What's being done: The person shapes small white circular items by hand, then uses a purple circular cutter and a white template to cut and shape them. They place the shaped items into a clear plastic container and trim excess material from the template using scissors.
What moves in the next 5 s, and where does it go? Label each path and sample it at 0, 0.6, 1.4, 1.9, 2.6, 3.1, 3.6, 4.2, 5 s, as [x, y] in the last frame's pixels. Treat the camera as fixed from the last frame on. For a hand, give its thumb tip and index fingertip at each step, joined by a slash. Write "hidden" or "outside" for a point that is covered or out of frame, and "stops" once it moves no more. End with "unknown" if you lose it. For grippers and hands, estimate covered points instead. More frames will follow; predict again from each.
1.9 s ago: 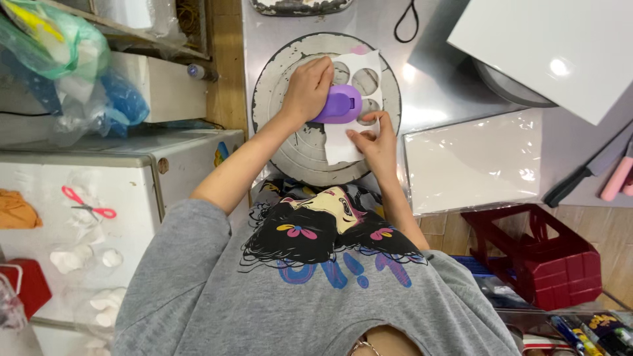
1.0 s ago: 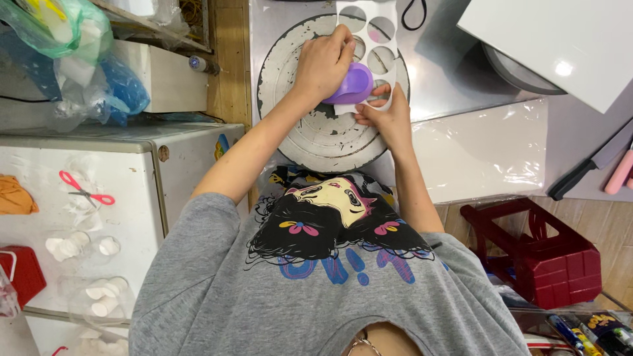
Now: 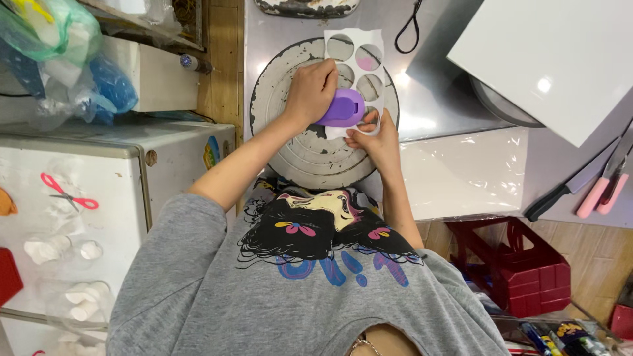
purple circle punch: [342, 107] [330, 102] [330, 102] [330, 102] [330, 102] [330, 102] [321, 101] [301, 100] [274, 89]
white sheet with round holes: [355, 82] [403, 120] [213, 183] [115, 209] [60, 205] stops
left hand: [337, 71]/[331, 75] [333, 80]/[325, 84] [130, 197]/[153, 180] [44, 231]/[57, 225] [89, 197]/[71, 188] [239, 185]/[231, 167] [312, 124]/[307, 100] [282, 104]/[279, 81] [241, 90]/[253, 75]
right hand: [352, 130]/[367, 120] [391, 142]/[400, 128] [250, 225]/[248, 210] [149, 224]/[150, 220] outside outside [344, 263]/[348, 262] [365, 157]/[384, 138] [339, 146]/[348, 131]

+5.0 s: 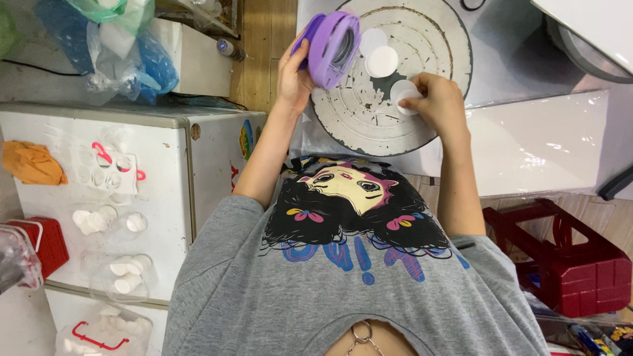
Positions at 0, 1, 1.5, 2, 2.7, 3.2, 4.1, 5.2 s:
purple circle punch: [330, 48] [362, 100] [362, 95] stops
stack of white discs: [381, 61] [384, 74] [397, 73] [256, 158] [107, 268] [102, 262] outside outside
left hand: [303, 41]/[314, 28] [343, 115]/[364, 94] [375, 140]/[351, 82] [279, 168]/[239, 155] [126, 261]/[109, 267] [124, 261]/[107, 268] [14, 284]/outside outside
right hand: [402, 104]/[413, 88] [385, 86]/[390, 56] [395, 76]/[385, 59] [277, 141]/[266, 123] [114, 244]/[108, 239] [98, 236]/[106, 249] [25, 268]/[20, 262] outside/[9, 268]

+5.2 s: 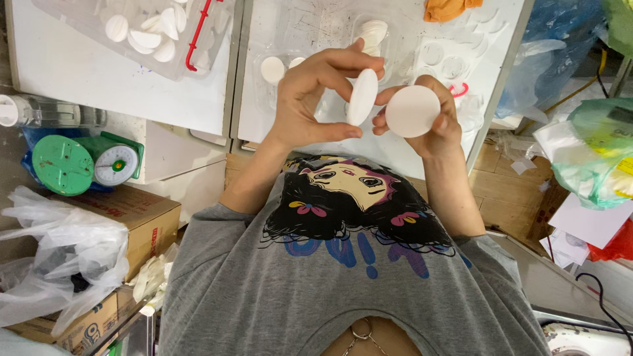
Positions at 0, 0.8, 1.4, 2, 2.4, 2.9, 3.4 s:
stack of white discs: [362, 97] [283, 62] [277, 68] [273, 73] stops
single white disc: [412, 111] [356, 108] stops
left hand: [365, 135]/[356, 104] [290, 86]/[276, 69] [293, 92]/[286, 73] [301, 86]/[293, 36] [281, 131]/[276, 103] [339, 258]/[356, 253] outside
right hand: [440, 118]/[414, 101] [373, 83]/[371, 78] [372, 114]/[370, 109] [354, 150]/[354, 144] [343, 204]/[343, 201] [363, 290]/[364, 286] outside

